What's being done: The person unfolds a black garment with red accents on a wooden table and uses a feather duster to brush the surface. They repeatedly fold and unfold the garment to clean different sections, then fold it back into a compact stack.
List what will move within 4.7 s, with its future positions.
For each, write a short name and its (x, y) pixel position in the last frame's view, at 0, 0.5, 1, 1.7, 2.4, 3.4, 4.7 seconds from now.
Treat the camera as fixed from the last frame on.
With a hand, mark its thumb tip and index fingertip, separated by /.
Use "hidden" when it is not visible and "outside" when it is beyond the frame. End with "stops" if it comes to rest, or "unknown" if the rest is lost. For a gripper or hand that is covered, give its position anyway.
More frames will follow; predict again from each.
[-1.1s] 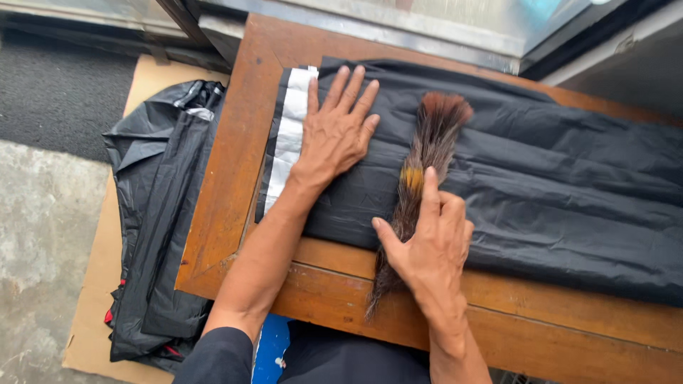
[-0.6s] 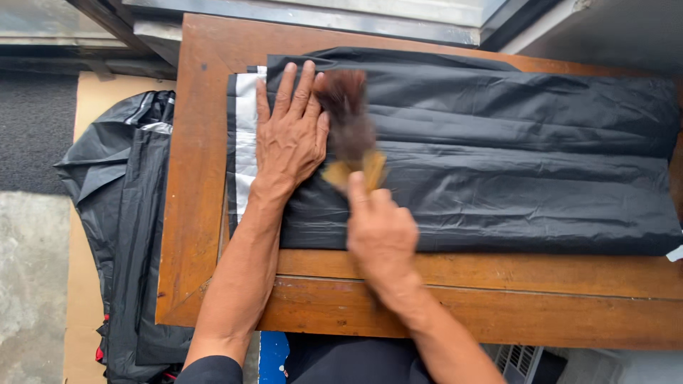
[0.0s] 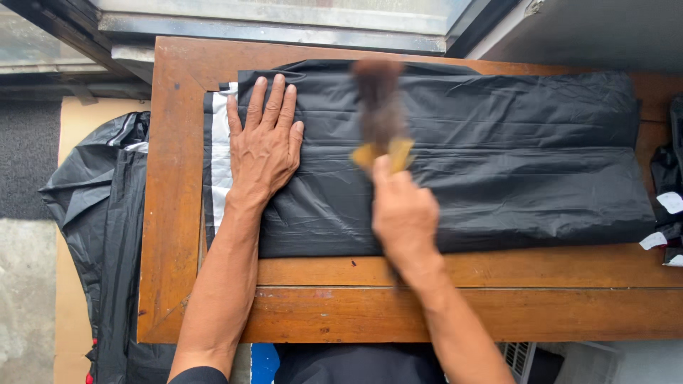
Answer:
black garment with reflective stripe: (432, 160) (432, 160) (363, 187) (363, 193) (353, 197) (356, 209) (303, 170)
brown feather duster: (383, 158) (579, 153) (515, 185) (544, 200) (507, 138) (514, 139) (546, 265)
left hand: (299, 123)/(295, 87) (296, 126)/(292, 88) (251, 139)/(242, 101) (274, 120)/(267, 98) (316, 139)/(309, 100) (312, 149)/(297, 113) (294, 226)/(298, 225)
right hand: (390, 189)/(387, 158) (567, 178)/(571, 151) (493, 215)/(519, 186) (540, 227)/(552, 216) (516, 145)/(522, 137) (500, 150)/(510, 140) (566, 240)/(563, 225)

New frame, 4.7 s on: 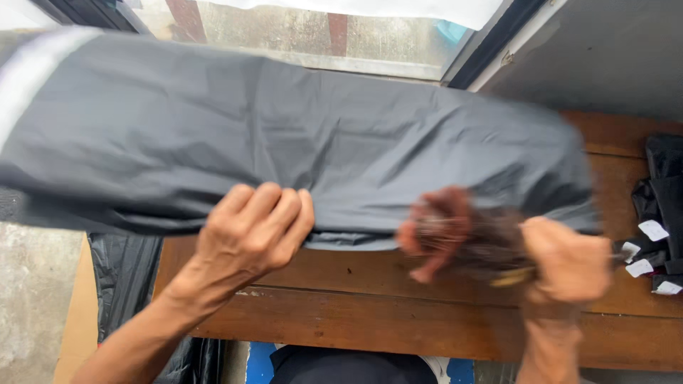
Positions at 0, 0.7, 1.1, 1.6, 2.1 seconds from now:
black garment with reflective stripe: (304, 149) (337, 207) (348, 197) stops
brown feather duster: (507, 254) (546, 238) (462, 212) (494, 197) (565, 220)
left hand: (295, 196)/(299, 199) (413, 258)/(408, 207) (436, 221)/(429, 189) (440, 218)/(440, 175) (433, 221)/(429, 143)
right hand: (526, 235)/(525, 224) (526, 261)/(559, 233) (465, 237)/(462, 210) (488, 225)/(492, 198) (483, 196)/(507, 168)

